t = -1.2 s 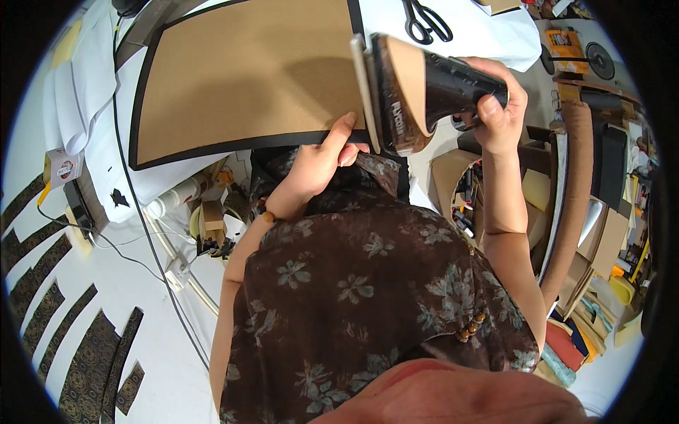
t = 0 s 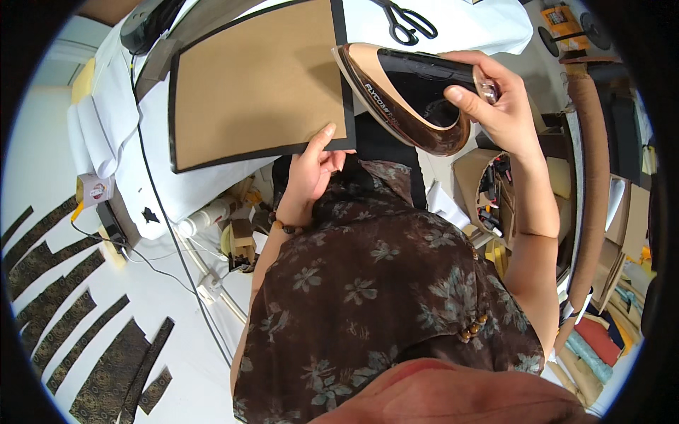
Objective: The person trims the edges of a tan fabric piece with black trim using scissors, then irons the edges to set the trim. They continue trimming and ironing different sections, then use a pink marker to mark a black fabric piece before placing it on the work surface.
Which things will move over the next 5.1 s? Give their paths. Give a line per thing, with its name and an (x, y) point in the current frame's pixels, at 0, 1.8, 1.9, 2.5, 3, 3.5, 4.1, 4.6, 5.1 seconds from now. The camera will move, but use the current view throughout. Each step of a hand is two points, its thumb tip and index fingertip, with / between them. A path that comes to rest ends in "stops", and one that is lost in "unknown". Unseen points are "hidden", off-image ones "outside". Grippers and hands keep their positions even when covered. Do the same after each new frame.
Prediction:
tan fabric panel with black trim and back: (260, 85) (299, 37) stops
black and copper cordless iron: (408, 98) (372, 95) (370, 96) (343, 95) (336, 83) (320, 86) (313, 85) (328, 84) (393, 70)
left hand: (326, 126)/(341, 137) (276, 95)/(264, 91) (276, 89)/(266, 81) (286, 94)/(293, 75) (273, 84)/(282, 67) (276, 87)/(286, 69) (266, 88)/(287, 67) (264, 90)/(283, 68) (298, 110)/(280, 70)
right hand: (447, 90)/(442, 62) (385, 100)/(386, 71) (381, 102)/(382, 72) (354, 110)/(353, 80) (347, 92)/(341, 66) (331, 95)/(329, 67) (323, 94)/(327, 68) (330, 80)/(341, 62) (401, 53)/(416, 35)

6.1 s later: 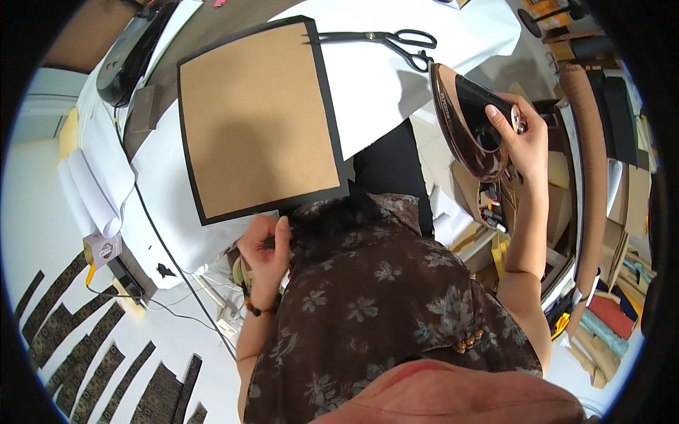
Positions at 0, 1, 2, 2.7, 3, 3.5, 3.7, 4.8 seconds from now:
tan fabric panel with black trim and back: (258, 119) (219, 174) (221, 149) (163, 141) (202, 98) (221, 77) (269, 88) (259, 66)
black and copper cordless iron: (475, 120) (411, 37) (426, 106) (403, 112) (446, 60) (440, 71) (471, 60) (417, 70)
left hand: (286, 215)/(288, 223) (216, 283)/(221, 244) (291, 213)/(266, 195) (312, 189)/(308, 175) (305, 214)/(299, 196) (271, 175)/(259, 153) (257, 164)/(250, 142) (348, 81)/(341, 80)
right hand: (487, 107)/(496, 99) (389, 3)/(419, 0) (463, 67)/(453, 79) (468, 80)/(441, 87) (497, 41)/(470, 51) (492, 51)/(475, 40) (506, 54)/(500, 39) (421, 68)/(420, 50)

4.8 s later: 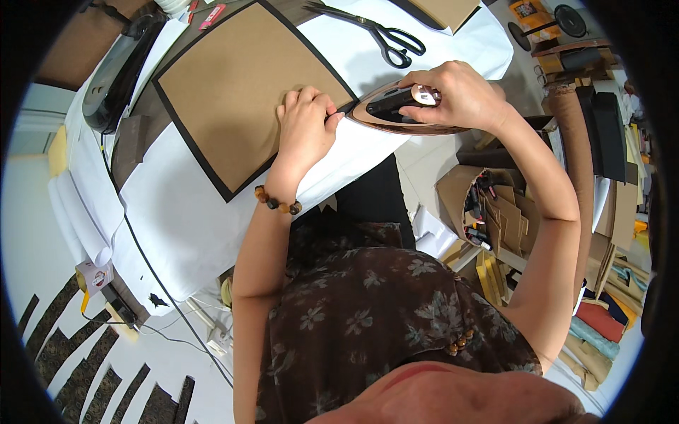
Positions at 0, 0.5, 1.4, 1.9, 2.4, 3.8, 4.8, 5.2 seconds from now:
black and copper cordless iron: (408, 109) (402, 111) (374, 108) (355, 119) (342, 124) (315, 143) (296, 175) (294, 177)
left hand: (338, 116)/(331, 115) (333, 113)/(327, 113) (312, 124)/(302, 128) (285, 148)/(273, 150) (287, 141)/(277, 143) (257, 188)/(246, 189) (248, 179)/(246, 171) (246, 169)/(252, 162)
right hand: (412, 108)/(413, 87) (406, 108)/(413, 88) (374, 118)/(376, 94) (356, 132)/(354, 108) (344, 139)/(334, 110) (317, 168)/(305, 138) (290, 190)/(288, 162) (284, 190)/(284, 163)

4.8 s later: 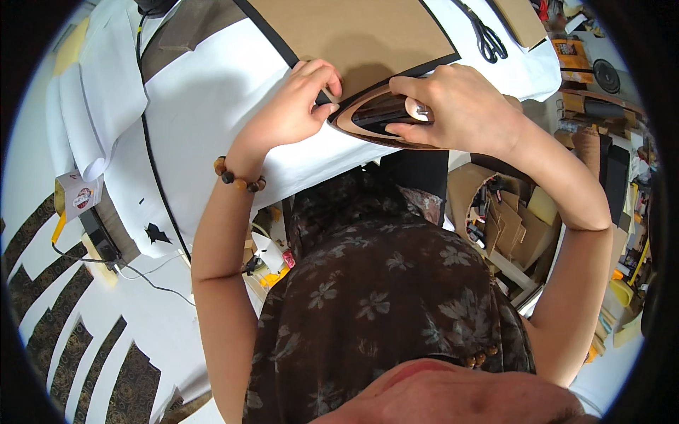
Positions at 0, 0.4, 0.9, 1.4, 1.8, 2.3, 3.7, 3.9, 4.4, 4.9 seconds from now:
black and copper cordless iron: (395, 114) (391, 115) (386, 110) (370, 100) (346, 84) (341, 101) hidden hidden hidden outside
left hand: (326, 104)/(332, 93) (329, 93)/(337, 87) (304, 46)/(315, 56) (283, 35)/(312, 48) (275, 31)/(311, 47) (279, 29)/(314, 50) (383, 102)/(386, 67) (388, 105)/(387, 72) (282, 57)/(258, 45) (267, 51)/(260, 42)
right hand: (402, 125)/(405, 97) (394, 123)/(402, 96) (383, 111)/(391, 85) (369, 107)/(372, 78) (360, 82)/(355, 54) (340, 116)/(335, 90) unknown

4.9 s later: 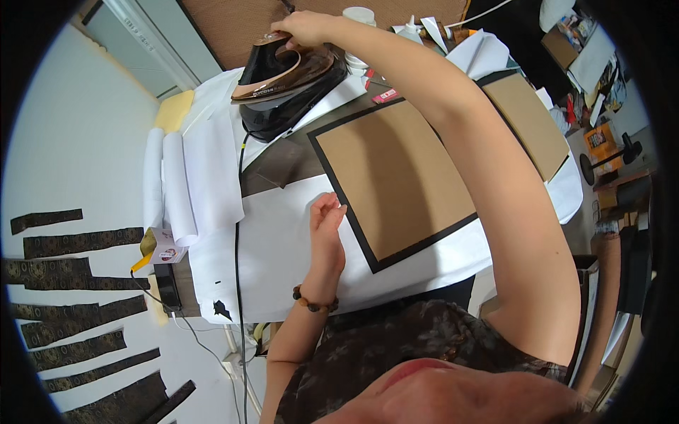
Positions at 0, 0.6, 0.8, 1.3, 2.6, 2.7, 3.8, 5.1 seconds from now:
tan fabric panel with black trim and back: (392, 180) (392, 180) (392, 180) (391, 183) (351, 269) (351, 269) (348, 280) (343, 292)
large black tailor's scissors: (499, 168) (499, 168) (499, 168) (497, 164) (583, 294) (583, 295) (580, 298) (582, 302)
left hand: (336, 206)/(333, 194) (330, 203)/(329, 193) (324, 191)/(327, 186) (330, 165)/(340, 156) (359, 248)/(360, 275) (359, 248)/(359, 275) (356, 244)/(354, 277) (352, 244)/(356, 277)
right hand: (289, 42)/(276, 31) (354, 45)/(352, 34) (451, 145)/(454, 134) (508, 178)/(507, 166) (557, 324)/(579, 293) (557, 325)/(579, 294) (557, 325)/(580, 297) (561, 332)/(583, 298)

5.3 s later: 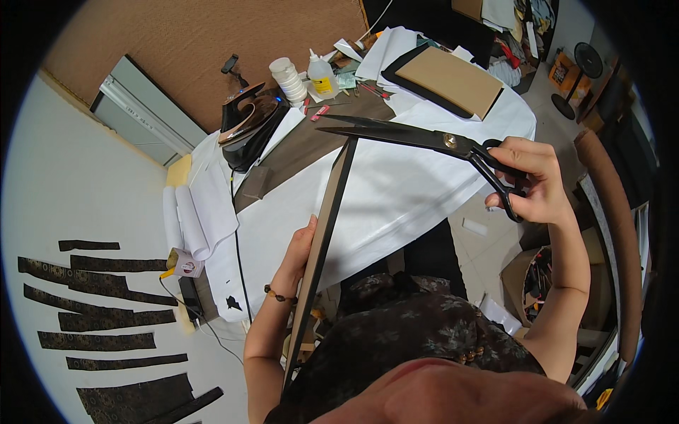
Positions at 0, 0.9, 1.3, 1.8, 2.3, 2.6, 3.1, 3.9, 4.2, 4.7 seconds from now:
tan fabric panel with black trim and back: (316, 260) (318, 251) (316, 257) (314, 258) (310, 252) (268, 201) (299, 198) (228, 285) (249, 292) (248, 293)
large black tailor's scissors: (450, 142) (453, 140) (457, 140) (460, 139) (460, 122) (393, 81) (211, 117) (340, 104) (346, 131) (348, 134)
left hand: (309, 217)/(320, 242) (311, 216)/(320, 242) (310, 216)/(320, 243) (308, 217)/(319, 243) (307, 219)/(317, 244) (303, 203)/(311, 224) (253, 184)/(283, 200) (156, 145)/(192, 186) (184, 154)/(218, 193) (191, 163)/(222, 198)
right hand: (491, 199)/(491, 154) (491, 200)/(492, 150) (500, 200)/(499, 151) (503, 197)/(503, 147) (493, 189)/(493, 140) (408, 162)/(412, 117) (296, 154)/(303, 116) (389, 154)/(387, 123) (395, 164)/(385, 129) (400, 161)/(387, 128)

